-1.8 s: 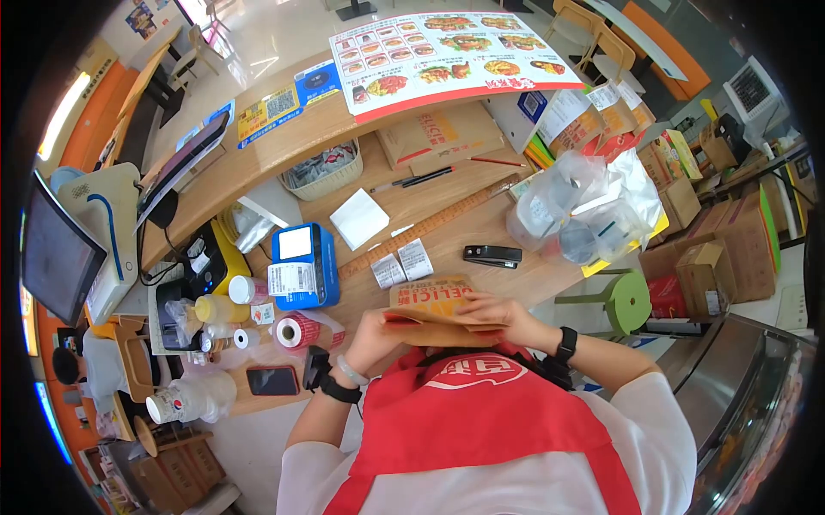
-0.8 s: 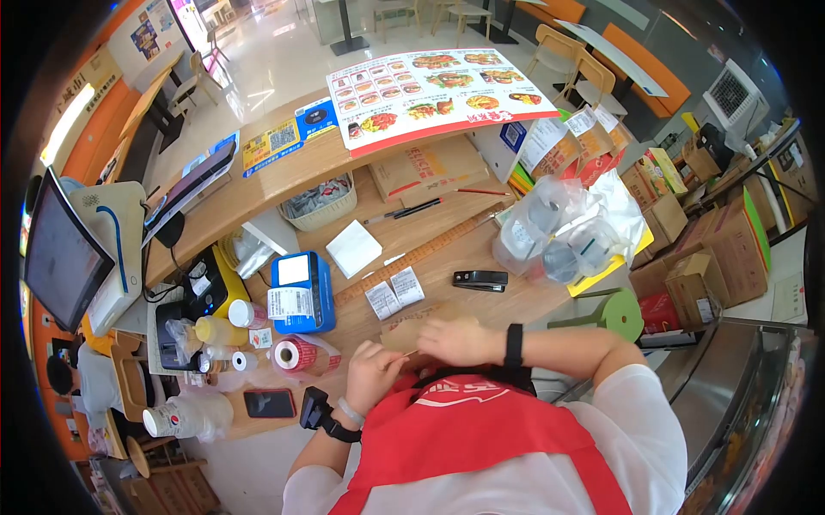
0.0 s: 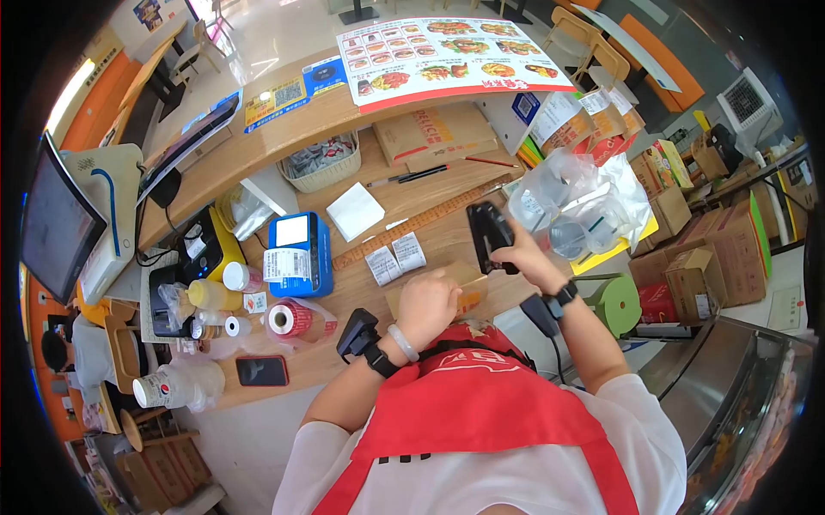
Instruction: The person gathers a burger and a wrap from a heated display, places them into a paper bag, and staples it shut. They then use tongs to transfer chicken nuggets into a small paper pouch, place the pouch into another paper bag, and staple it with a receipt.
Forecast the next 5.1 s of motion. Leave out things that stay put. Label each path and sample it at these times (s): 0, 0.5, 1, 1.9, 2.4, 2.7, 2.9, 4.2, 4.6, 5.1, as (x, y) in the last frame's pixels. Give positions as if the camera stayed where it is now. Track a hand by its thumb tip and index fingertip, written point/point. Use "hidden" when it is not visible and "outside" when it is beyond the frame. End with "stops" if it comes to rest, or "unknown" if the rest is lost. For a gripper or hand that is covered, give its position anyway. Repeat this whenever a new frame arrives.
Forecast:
brown paper takeout bag: (451, 290) (422, 284) (422, 284) (422, 284) (422, 284) (456, 271) (450, 278) (403, 307) stops
black stapler: (491, 237) (485, 243) (519, 230) (518, 248) (466, 296) (467, 293) (474, 287) (485, 256) stops
white printed receipt: (383, 265) (383, 265) (389, 264) (299, 209) (449, 304) (444, 298) (447, 292) (409, 320) stops
red sealing sticker: hidden hidden hidden hidden hidden hidden hidden (325, 328) (313, 319) (312, 344)
left hand: (458, 292)/(451, 293) (436, 273)/(436, 273) (377, 258)/(379, 258) (313, 218)/(310, 226) (436, 300)/(431, 296) (430, 280)/(424, 270) (431, 277)/(425, 273) (320, 336)/(316, 330) (308, 333)/(304, 331) (309, 348)/(305, 346)
right hand: (491, 258)/(492, 233) (475, 262)/(487, 240) (512, 241)/(524, 221) (514, 265)/(518, 233) (469, 322)/(463, 290) (466, 315)/(459, 282) (474, 311)/(471, 268) (481, 258)/(485, 246) (332, 321)/(330, 312) (312, 339)/(317, 332)

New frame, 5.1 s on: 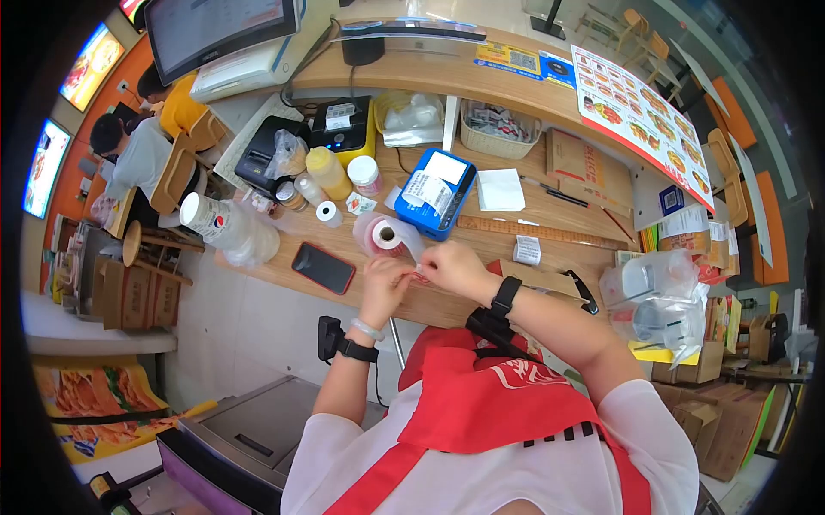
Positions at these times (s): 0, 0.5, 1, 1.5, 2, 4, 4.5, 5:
brown paper takeout bag: (531, 283) (531, 283) (535, 296) (538, 301) (570, 307) hidden hidden hidden
white printed receipt: (518, 306) (518, 306) (532, 321) (525, 321) (548, 296) hidden hidden hidden
red sealing sticker: (418, 273) (568, 222) (542, 286) (533, 292) hidden hidden hidden hidden
left hand: (411, 275)/(408, 271) (486, 285)/(484, 254) (526, 318)/(539, 311) (525, 315)/(529, 311) (546, 260)/(542, 263) unknown
right hand: (423, 268)/(429, 266) (588, 222)/(582, 227) (557, 300)/(551, 290) (534, 301)/(527, 291) (593, 304)/(591, 302) unknown

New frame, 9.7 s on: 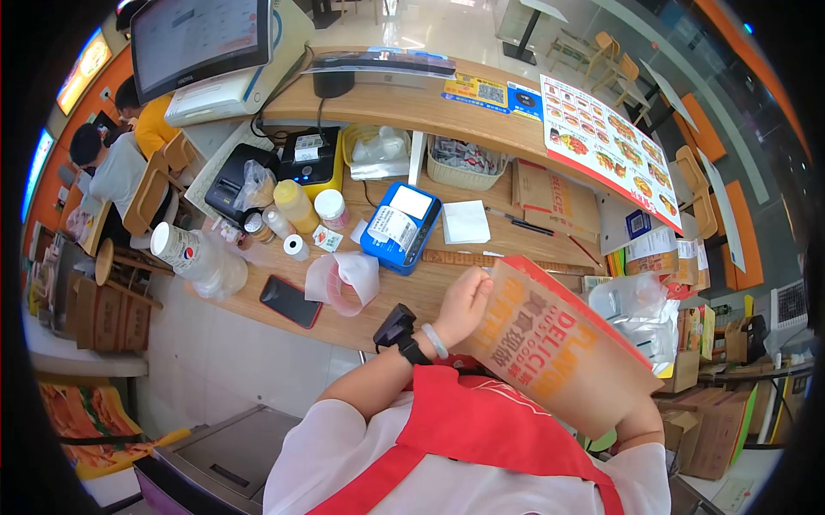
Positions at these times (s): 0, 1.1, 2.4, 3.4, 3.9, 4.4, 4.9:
black stapler: (544, 322) (544, 322) (544, 322) (544, 322) (541, 317) (556, 338) (556, 338)
brown paper takeout bag: (557, 344) (574, 264) (582, 267) (582, 267) (582, 267) (582, 267) (607, 298)
white printed receipt: (392, 227) (396, 211) (478, 251) (448, 308) (457, 292) stops
left hand: (488, 282)/(484, 284) (403, 235)/(388, 208) (463, 236)/(476, 228) (437, 300)/(447, 279) (458, 294)/(450, 268) (452, 301)/(446, 288) (455, 341)/(451, 337)
right hand: (620, 310)/(594, 290) (618, 280)/(617, 265) (501, 347)/(505, 353) (502, 348)/(505, 352) (545, 335)/(545, 320) (612, 304)/(625, 288) (677, 324)/(679, 322)

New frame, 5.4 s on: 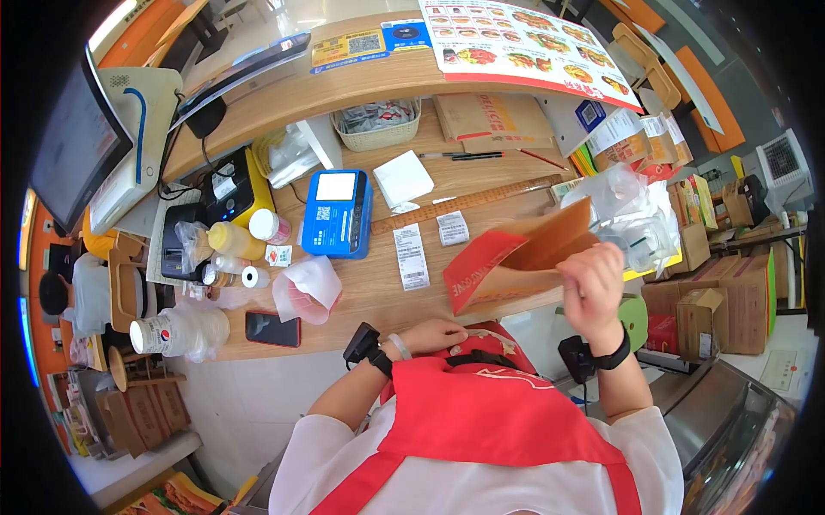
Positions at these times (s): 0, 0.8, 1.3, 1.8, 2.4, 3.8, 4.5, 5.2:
brown paper takeout bag: (520, 261) (647, 272) stops
glass display door: hidden hidden hidden hidden hidden (724, 511) outside outside
paper-wrapped burger: hidden hidden (728, 495) (728, 495) hidden (723, 488) (733, 478) (711, 456)
left hand: (465, 335)/(464, 337) (625, 330)/(623, 328) (752, 423)/(750, 427) (727, 490)/(736, 489) unknown
right hand: (572, 273)/(569, 266) (690, 371)/(692, 368) (685, 457)/(686, 456) (697, 472)/(697, 473) (742, 480)/(743, 483) unknown

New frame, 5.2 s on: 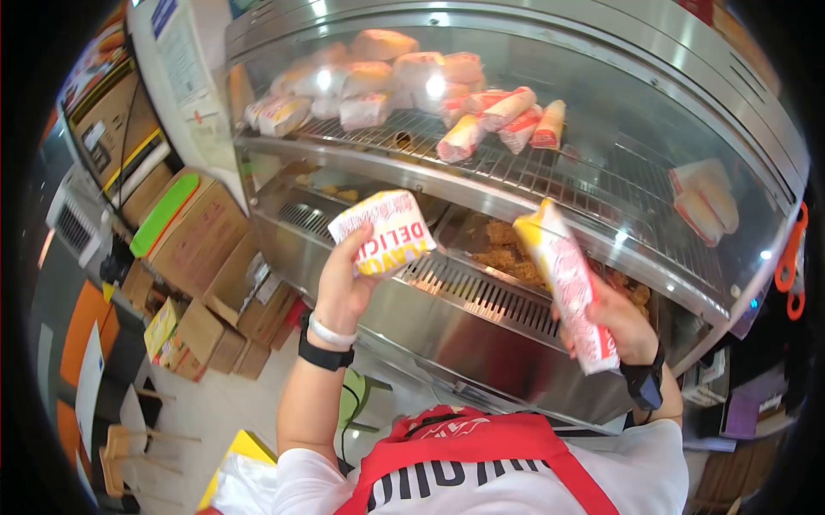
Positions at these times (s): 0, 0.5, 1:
paper-wrapped burger: (383, 233) (343, 429) outside
long wrap in paper sleeve: (567, 286) (444, 381) outside
left hand: (363, 223)/(373, 213) (321, 459)/(326, 431) outside
right hand: (591, 313)/(558, 275) (466, 402)/(426, 368) outside

